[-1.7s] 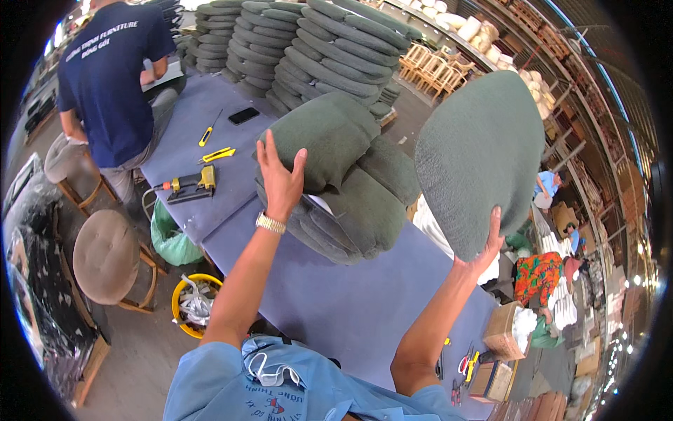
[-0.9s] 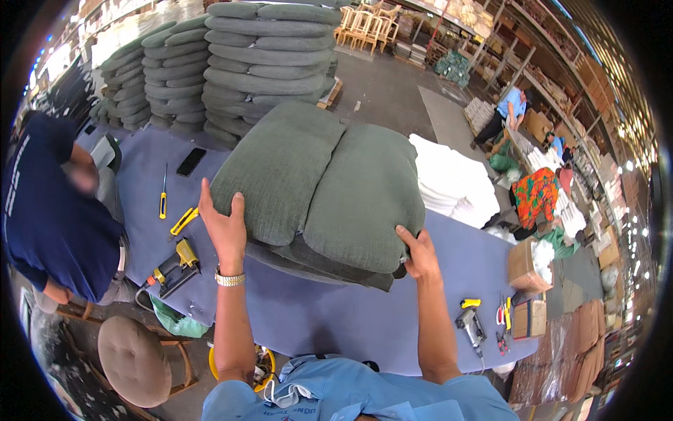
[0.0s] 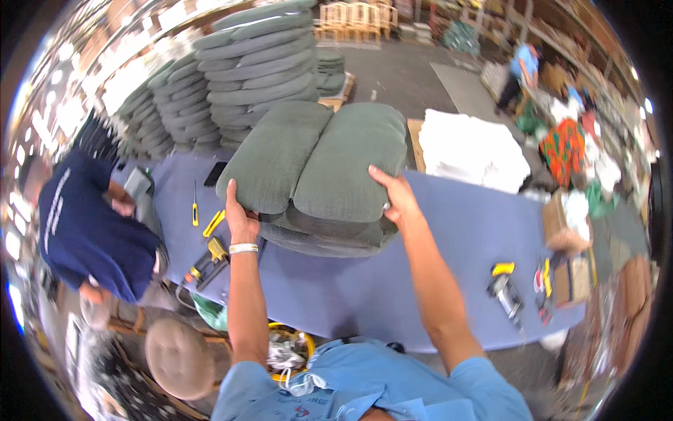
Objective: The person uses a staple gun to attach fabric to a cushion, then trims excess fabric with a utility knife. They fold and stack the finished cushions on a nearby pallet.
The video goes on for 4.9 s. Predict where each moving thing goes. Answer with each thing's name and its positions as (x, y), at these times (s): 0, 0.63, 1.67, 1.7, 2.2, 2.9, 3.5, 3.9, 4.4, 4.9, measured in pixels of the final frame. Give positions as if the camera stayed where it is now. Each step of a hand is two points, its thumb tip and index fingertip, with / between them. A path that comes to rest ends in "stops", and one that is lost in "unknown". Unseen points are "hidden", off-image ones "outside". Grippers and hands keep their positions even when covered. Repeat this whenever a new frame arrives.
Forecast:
dark green fabric cushion: (352, 160) (350, 172) (270, 149) (272, 146) (297, 144) (416, 215) outside hidden hidden hidden
dark green fabric cushion: (273, 156) (271, 164) (257, 224) (257, 224) (269, 216) (279, 344) outside outside outside outside
left hand: (232, 179)/(240, 179) (234, 193)/(239, 193) (215, 181)/(228, 184) (212, 171)/(222, 170) (264, 113)/(272, 118) (347, 157)/(360, 160) (396, 397)/(408, 394) outside unknown
right hand: (373, 166)/(378, 166) (378, 186)/(382, 175) (309, 165)/(328, 166) (311, 165)/(332, 167) (303, 157)/(310, 161) (387, 310)/(433, 259) outside outside unknown

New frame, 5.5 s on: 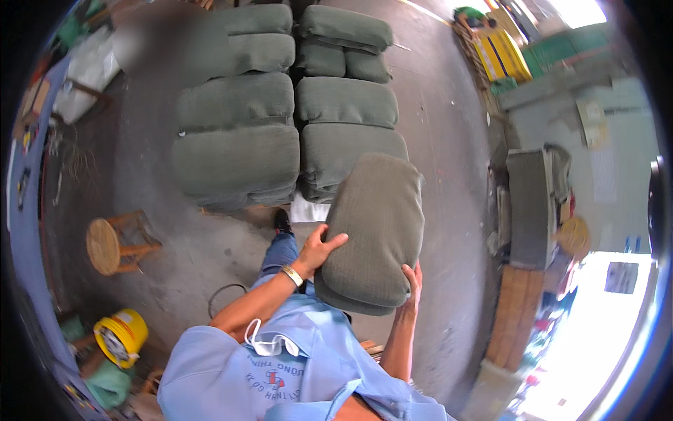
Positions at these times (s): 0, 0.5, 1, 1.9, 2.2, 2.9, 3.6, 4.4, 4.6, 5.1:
dark green fabric cushion: (373, 229) (366, 80) (349, 107) (316, 133) (316, 133) hidden hidden hidden hidden hidden
dark green fabric cushion: (342, 300) (297, 103) hidden hidden hidden hidden hidden hidden hidden hidden
left hand: (343, 234)/(335, 229) (329, 136)/(306, 125) (303, 159)/(280, 162) (310, 207)/(302, 199) (125, 322)/(120, 313) unknown
right hand: (405, 264)/(409, 247) (384, 149)/(379, 134) (341, 157)/(339, 151) (369, 177)/(363, 186) (248, 212)/(250, 220) (151, 232)/(155, 232) (83, 282)/(86, 282) unknown

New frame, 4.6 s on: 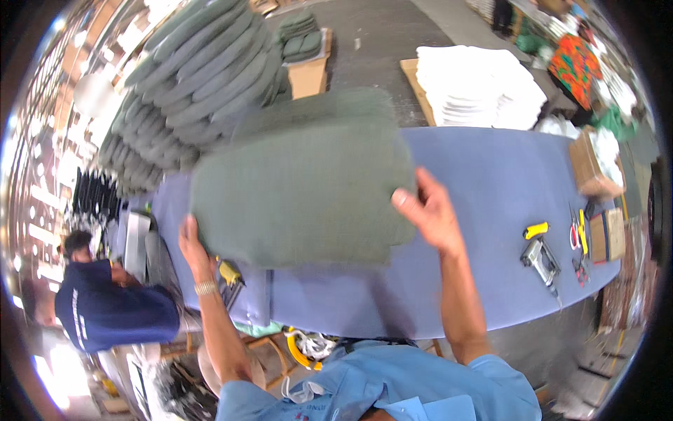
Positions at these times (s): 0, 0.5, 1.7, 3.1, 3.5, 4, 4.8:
dark green fabric cushion: (302, 195) (212, 151) (179, 249) (126, 294) (192, 270) (227, 117) (171, 241)
dark green fabric cushion: (316, 108) (316, 108) (335, 210) (316, 165) (320, 230) stops
left hand: (191, 216)/(195, 213) (238, 130)/(241, 141) (209, 158)/(222, 134) (254, 246)/(230, 215) (260, 282)/(264, 255) (176, 96)/(189, 46) (212, 118)/(222, 122)
right hand: (394, 198)/(397, 175) (402, 95)/(409, 104) (458, 137)/(456, 138) (447, 233)/(452, 202) (416, 282)/(429, 253) (318, 326)/(308, 315) (407, 166)/(419, 138)

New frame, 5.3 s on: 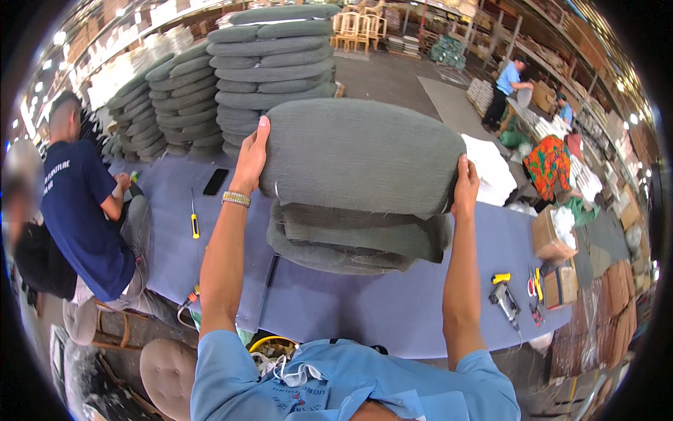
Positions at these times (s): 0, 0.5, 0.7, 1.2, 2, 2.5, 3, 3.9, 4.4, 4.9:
dark green fabric cushion: (361, 158) (383, 188) (379, 188) (387, 177) (397, 195) (357, 190) (370, 180) (379, 269) (421, 330) (399, 314)
dark green fabric cushion: (363, 232) (363, 232) (363, 232) (363, 232) (363, 232) (363, 232) (363, 232) (363, 232) (363, 232) (363, 213)
left hand: (265, 117)/(269, 130) (292, 149)/(292, 167) (288, 149)/(291, 167) (266, 144)/(280, 152) (391, 159)/(363, 152) (477, 183)/(463, 178) (341, 342)/(376, 297) (240, 243)/(291, 229) (403, 289)/(406, 277) (280, 183)/(275, 176)
right hand: (464, 155)/(458, 156) (462, 189)/(462, 192) (460, 190)/(461, 192) (486, 177)/(480, 173) (486, 184)/(474, 187) (496, 190)/(480, 188) (498, 181)/(482, 181) (526, 284)/(504, 256) (483, 310)/(481, 318) (437, 220)/(437, 221)

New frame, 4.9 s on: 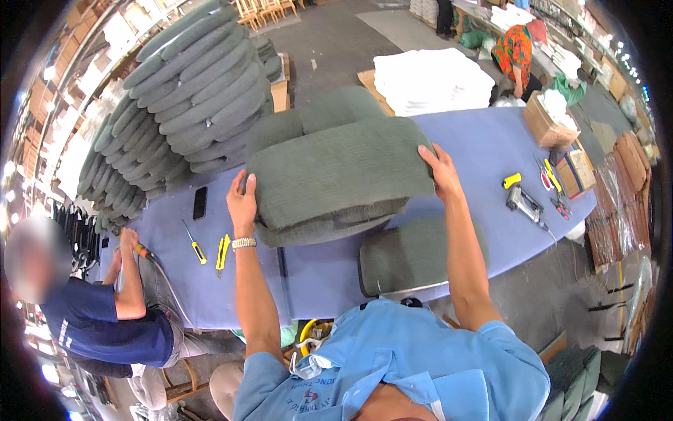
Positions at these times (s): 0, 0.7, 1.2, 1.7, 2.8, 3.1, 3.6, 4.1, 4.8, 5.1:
dark green fabric cushion: (419, 256) (419, 256) (419, 256) (419, 256) hidden hidden (423, 229) hidden hidden hidden
dark green fabric cushion: (339, 171) (350, 190) (344, 186) (389, 200) (421, 262) (416, 261) (426, 260) (449, 249) (468, 300) (476, 364)
left hand: (251, 177)/(245, 172) (288, 211)/(278, 199) (312, 242)/(307, 230) (345, 227)/(340, 214) (356, 273)/(348, 275) (358, 264)/(349, 268) (360, 275)/(352, 277) (359, 244)/(362, 244) (384, 240)/(399, 253) (434, 261)/(438, 281)
right hand: (422, 147)/(424, 146) (448, 198)/(452, 167) (446, 165)/(444, 163) (430, 290)/(435, 265) (492, 241)/(495, 242) (487, 232)/(491, 236) (495, 258)/(498, 258) (475, 233)/(474, 244) (509, 308)/(499, 310) (482, 403)/(474, 394)

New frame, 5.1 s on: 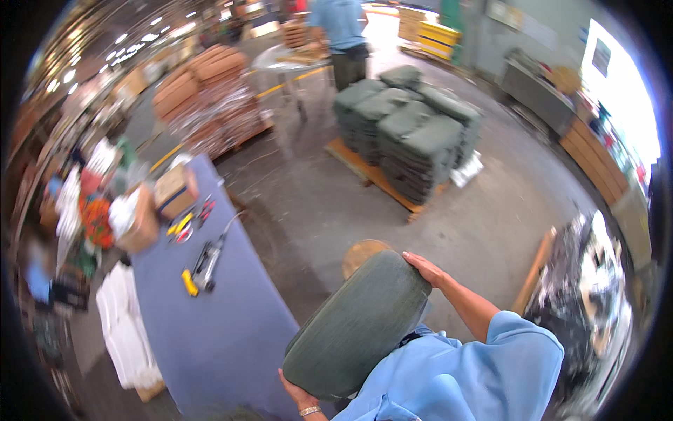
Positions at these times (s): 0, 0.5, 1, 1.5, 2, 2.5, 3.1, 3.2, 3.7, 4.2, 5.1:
dark green fabric cushion: hidden hidden (546, 192) (559, 136) (563, 116) (544, 109) (496, 82) (490, 77) (473, 71) (477, 82) (531, 79)
dark green fabric cushion: (355, 324) (453, 274) (511, 240) (524, 182) (528, 130) hidden hidden hidden hidden hidden hidden
left hand: (279, 370)/(298, 356) (368, 259)/(383, 261) (465, 177)/(476, 189) (519, 114)/(521, 132) (541, 98)/(544, 109) (518, 96)/(521, 107) (479, 98)/(476, 108) (479, 103)/(476, 113) (481, 123)/(478, 133) (478, 120)/(480, 137) (538, 110)/(536, 108)
right hand: (405, 254)/(401, 257) (514, 256)/(500, 260) (563, 273)/(552, 267) (555, 237)/(544, 234) (590, 200)/(585, 196) (583, 122)/(577, 123) (499, 82)/(495, 87) (484, 78)/(482, 82) (439, 87)/(431, 92) (433, 93)/(425, 95) (477, 157)/(473, 160)

